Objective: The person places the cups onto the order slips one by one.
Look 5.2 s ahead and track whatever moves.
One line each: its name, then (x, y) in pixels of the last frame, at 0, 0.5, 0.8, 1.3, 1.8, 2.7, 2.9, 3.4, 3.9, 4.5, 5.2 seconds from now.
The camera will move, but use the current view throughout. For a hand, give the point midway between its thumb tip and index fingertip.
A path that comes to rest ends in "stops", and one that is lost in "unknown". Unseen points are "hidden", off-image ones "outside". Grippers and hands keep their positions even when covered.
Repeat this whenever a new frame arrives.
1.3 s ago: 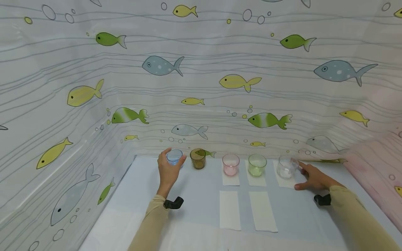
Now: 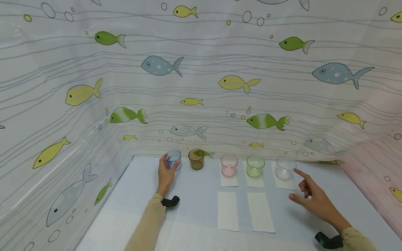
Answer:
blue translucent cup: (173, 160) (174, 160) (175, 160) (175, 161) (176, 162) (195, 162) (204, 169) (226, 189) (229, 199) (230, 203) (230, 203)
left hand: (168, 158) (169, 158) (169, 158) (169, 159) (169, 160) (187, 161) (198, 167) (222, 188) (225, 198) (226, 202) (227, 202)
right hand: (288, 183) (239, 205) (231, 210) (229, 212) (229, 212) (229, 212) (229, 212) (230, 213) (233, 214) (232, 215) (238, 211)

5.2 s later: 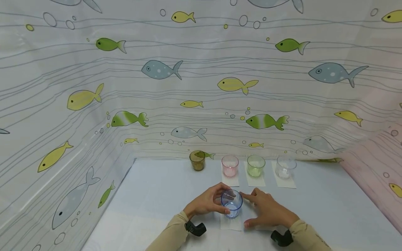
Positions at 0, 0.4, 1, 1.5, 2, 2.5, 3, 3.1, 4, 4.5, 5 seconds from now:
amber translucent cup: (197, 160) (197, 160) (197, 160) (197, 160) (197, 160) (197, 160) (199, 161) (200, 161) (203, 158) (217, 161) (236, 174)
left hand: (228, 202) (228, 202) (228, 202) (202, 172) (178, 165) (184, 161) (193, 157) (194, 157) (198, 155) (211, 157) (230, 169)
right hand: (240, 210) (261, 205) (265, 213) stops

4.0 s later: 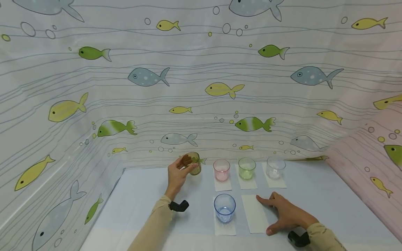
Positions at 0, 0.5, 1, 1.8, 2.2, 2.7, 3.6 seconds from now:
amber translucent cup: (193, 163) (206, 165) (224, 176) (254, 196) (257, 199) (258, 202) (261, 204)
left hand: (189, 161) (202, 162) (221, 173) (251, 194) (254, 196) (256, 200) (258, 204)

